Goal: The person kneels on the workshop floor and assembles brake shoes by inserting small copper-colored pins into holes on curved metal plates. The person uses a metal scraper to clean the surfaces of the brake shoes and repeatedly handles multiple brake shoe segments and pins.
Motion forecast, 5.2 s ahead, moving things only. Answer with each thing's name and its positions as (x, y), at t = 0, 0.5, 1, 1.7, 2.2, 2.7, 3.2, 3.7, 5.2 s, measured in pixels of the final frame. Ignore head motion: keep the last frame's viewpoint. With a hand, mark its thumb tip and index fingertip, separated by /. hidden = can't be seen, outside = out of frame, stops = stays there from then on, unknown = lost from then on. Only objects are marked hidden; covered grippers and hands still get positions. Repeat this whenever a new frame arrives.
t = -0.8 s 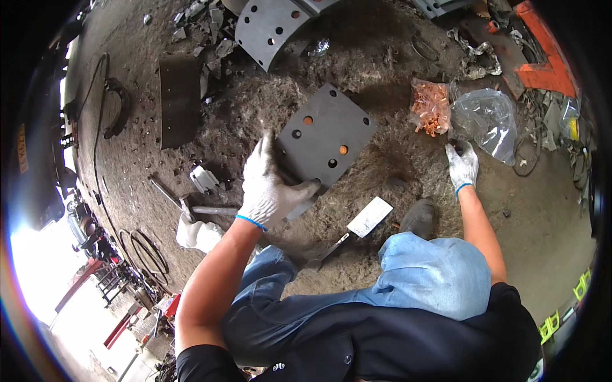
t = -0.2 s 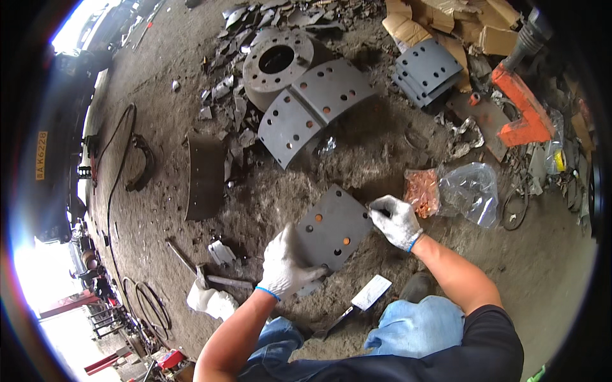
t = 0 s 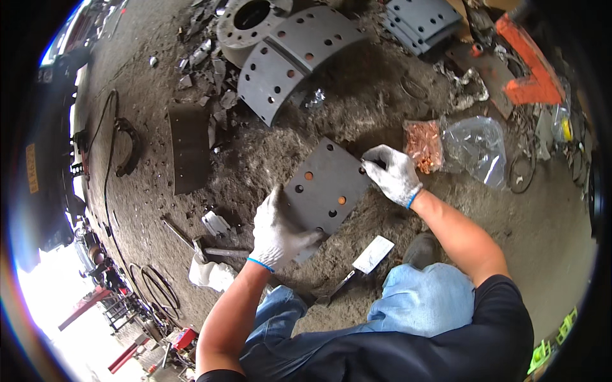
metal scraper: (337, 288) (337, 288) (337, 288) (337, 288) (337, 288) (337, 288) (337, 288) (337, 288) (374, 261)
left hand: (312, 234)/(276, 186) (310, 235)/(274, 186) (312, 236)/(275, 184) (310, 234)/(275, 182) (316, 226)/(274, 174) (309, 230)/(274, 175) (311, 232)/(275, 177) (312, 233)/(275, 178) (306, 201)/(282, 163)
right hand: (365, 164)/(367, 158) (361, 176)/(363, 168) (363, 187)/(358, 174) (358, 198)/(358, 173) (367, 192)/(365, 161) (373, 192)/(364, 163) (372, 200)/(364, 169) (369, 191)/(364, 163) (368, 245)/(370, 247)

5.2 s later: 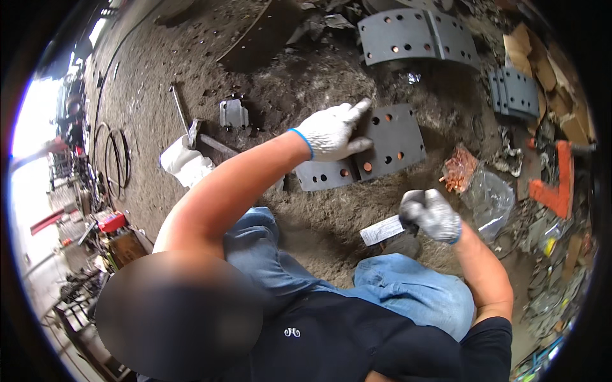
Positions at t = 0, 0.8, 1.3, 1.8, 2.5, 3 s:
metal scraper: (410, 224) (416, 203) (428, 193) (426, 193) (398, 214) (398, 214)
left hand: (366, 143)/(365, 100) (371, 139)/(367, 108) (373, 138)/(368, 108) (363, 125)/(354, 110) (332, 106)/(329, 108) (335, 114)/(335, 113)
right hand: (407, 210)/(400, 214) (376, 171)/(371, 174) (381, 170)/(379, 174) (429, 167)/(421, 181) (434, 182)/(440, 181) (433, 194)/(439, 190)

